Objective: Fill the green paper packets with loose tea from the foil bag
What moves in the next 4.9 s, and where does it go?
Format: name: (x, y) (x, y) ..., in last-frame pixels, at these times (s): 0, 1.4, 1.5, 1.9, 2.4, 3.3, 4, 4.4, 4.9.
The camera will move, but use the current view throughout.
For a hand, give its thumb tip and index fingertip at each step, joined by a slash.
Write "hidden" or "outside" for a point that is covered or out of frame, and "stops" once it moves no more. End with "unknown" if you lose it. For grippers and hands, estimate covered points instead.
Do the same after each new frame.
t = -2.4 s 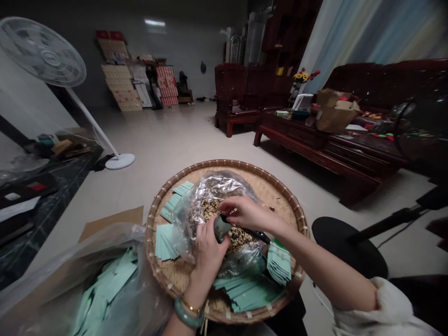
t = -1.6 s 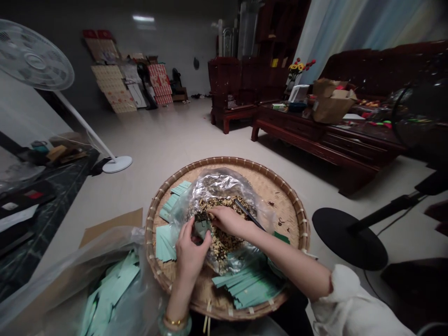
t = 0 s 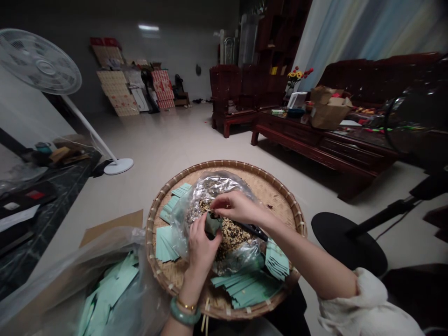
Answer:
green paper packet: (212, 226) (214, 227) (214, 227) (212, 229) (209, 235) (218, 238) (216, 242) (220, 242) (218, 234)
left hand: (216, 228)/(208, 212) (218, 229)/(210, 213) (219, 229)/(209, 214) (218, 229)/(210, 213) (217, 235)/(204, 217) (223, 247)/(220, 246) (221, 238)/(222, 238) (213, 231)/(218, 232) (233, 253)/(224, 251)
right hand: (217, 212)/(210, 212) (218, 215)/(208, 216) (217, 217)/(207, 210) (213, 221)/(209, 224) (213, 245)/(207, 220) (214, 216)/(231, 221) (219, 204)/(225, 213) (215, 226)/(224, 231) (221, 218)/(227, 227)

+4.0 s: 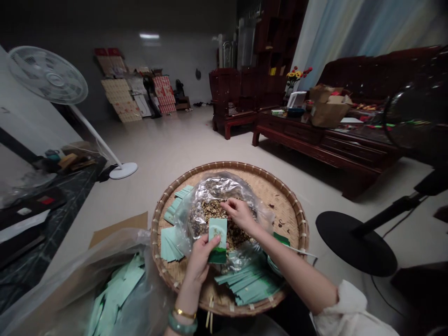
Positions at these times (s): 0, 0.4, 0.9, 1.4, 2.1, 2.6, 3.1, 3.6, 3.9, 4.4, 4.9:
green paper packet: (218, 240) (222, 240) (220, 232) (221, 243) (218, 243) (224, 249) (223, 242) (225, 240) (227, 243) (225, 239) (224, 235)
black handheld heat sealer: (253, 223) (253, 223) (253, 223) (253, 223) (245, 221) (237, 229) (240, 227) (245, 226) (238, 227) (239, 224) (244, 222)
left hand: (222, 236)/(223, 236) (215, 229)/(220, 230) (234, 250)/(225, 248) (234, 249)/(227, 246) (223, 238)/(223, 238) (228, 241)/(229, 243) (219, 237)/(224, 241) (218, 238)/(221, 240) (220, 239)/(222, 242) (218, 245)/(216, 251) (216, 244)/(214, 249)
right hand: (220, 203)/(226, 212) (217, 225)/(225, 229) (222, 216)/(228, 225) (221, 232)/(225, 237) (244, 225)/(239, 216) (238, 232)/(233, 226) (238, 230)/(234, 225) (243, 229)/(238, 223) (239, 231)/(235, 224) (239, 229)/(235, 222) (243, 224)/(237, 217)

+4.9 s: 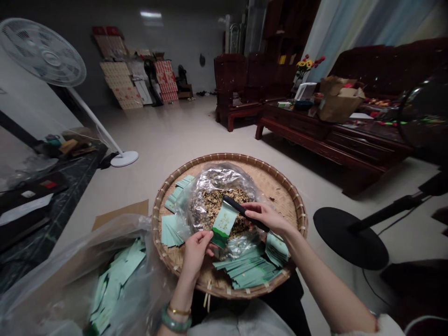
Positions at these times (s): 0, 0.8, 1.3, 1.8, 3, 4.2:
green paper packet: (224, 224) (221, 224) (229, 232) (135, 234) (102, 305) (102, 305)
left hand: (216, 232)/(214, 237) (214, 231)/(212, 235) (220, 235)/(219, 239) (167, 238)/(170, 234) (212, 243)/(213, 235) (222, 246)/(223, 236)
right hand: (244, 214)/(237, 207) (246, 208)/(245, 201) (230, 208)/(235, 214) (226, 225)/(228, 231) (219, 251)/(216, 254) (229, 245)/(224, 241)

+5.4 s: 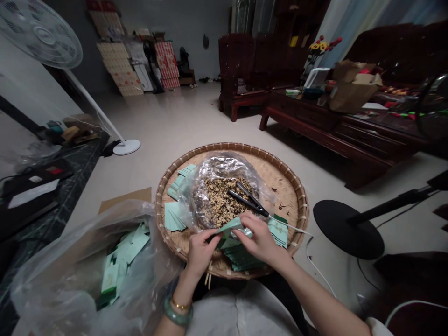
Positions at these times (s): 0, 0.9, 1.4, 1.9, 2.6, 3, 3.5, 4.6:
green paper packet: (232, 231) (225, 228) (214, 227) (211, 223) (209, 222) (211, 215) (223, 205) (207, 210)
left hand: (219, 235)/(223, 231) (220, 235)/(214, 215) (215, 230)/(213, 217) (213, 228)/(208, 216) (212, 226)/(207, 212) (214, 219)/(209, 206) (224, 208)/(221, 194) (211, 211)/(205, 199)
right hand: (235, 230)/(237, 235) (228, 224)/(220, 237) (233, 211)/(229, 204) (224, 213)/(217, 204) (224, 211)/(219, 209) (227, 200)/(222, 197) (235, 195)/(227, 197) (223, 207)/(216, 199)

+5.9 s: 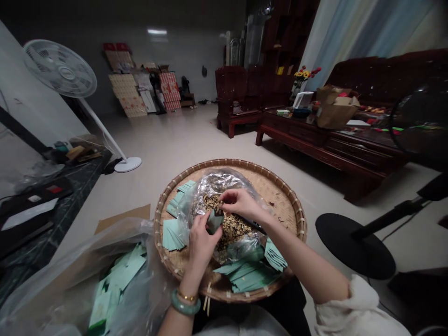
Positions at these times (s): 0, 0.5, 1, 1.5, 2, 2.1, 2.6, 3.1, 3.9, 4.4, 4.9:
green paper packet: (214, 222) (215, 222) (216, 223) (213, 226) (215, 226) (215, 226) (214, 228) (219, 228) (220, 248) (218, 237) (219, 236)
black handheld heat sealer: (255, 225) (255, 225) (255, 225) (255, 225) (255, 225) (255, 225) (255, 225) (255, 225) (255, 225) (243, 214) (244, 210)
left hand: (218, 225)/(213, 211) (219, 225)/(212, 209) (219, 227)/(213, 211) (219, 228)/(213, 213) (220, 230)/(213, 213) (219, 230)/(214, 214) (219, 231)/(213, 215) (220, 233)/(219, 229) (221, 231)/(223, 233) (229, 237)/(225, 234) (231, 241)/(226, 235)
right hand: (220, 207)/(219, 203) (221, 211)/(214, 209) (220, 215)/(216, 210) (219, 229)/(221, 236) (222, 218)/(217, 219) (220, 219)/(216, 219) (219, 224)/(217, 222) (223, 208)/(219, 215) (216, 224)/(221, 229) (238, 215)/(238, 203) (242, 215)/(240, 203)

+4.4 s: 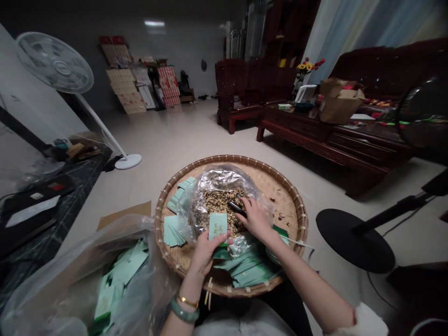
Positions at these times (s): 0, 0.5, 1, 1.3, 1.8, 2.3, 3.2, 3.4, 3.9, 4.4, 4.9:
green paper packet: (218, 233) (219, 233) (224, 239) (223, 237) (222, 236) (224, 234) (221, 233) (224, 235) (229, 243) (147, 249) (111, 298)
green paper packet: hidden hidden hidden hidden hidden hidden hidden hidden hidden (237, 262) (228, 240)
black handheld heat sealer: (243, 211) (244, 207) (235, 220) (235, 218) (234, 218) (238, 217) (241, 205) (242, 210) (245, 213) stops
left hand: (229, 234)/(225, 230) (231, 237)/(226, 231) (237, 242)/(232, 235) (223, 228)/(227, 231) (220, 227)/(226, 231) (219, 227)/(223, 237) (217, 228)/(218, 240) (219, 228)/(219, 241) (226, 234)/(223, 247) (156, 239)/(167, 225) (194, 231)/(198, 223)
right hand: (238, 211)/(238, 199) (242, 211)/(240, 199) (234, 225)/(228, 219) (234, 221)/(229, 218) (232, 221)/(228, 219) (237, 218)/(232, 216) (241, 211)/(239, 201) (241, 207)/(239, 206) (225, 217)/(234, 224) (227, 249)/(227, 245) (225, 234)/(231, 239)

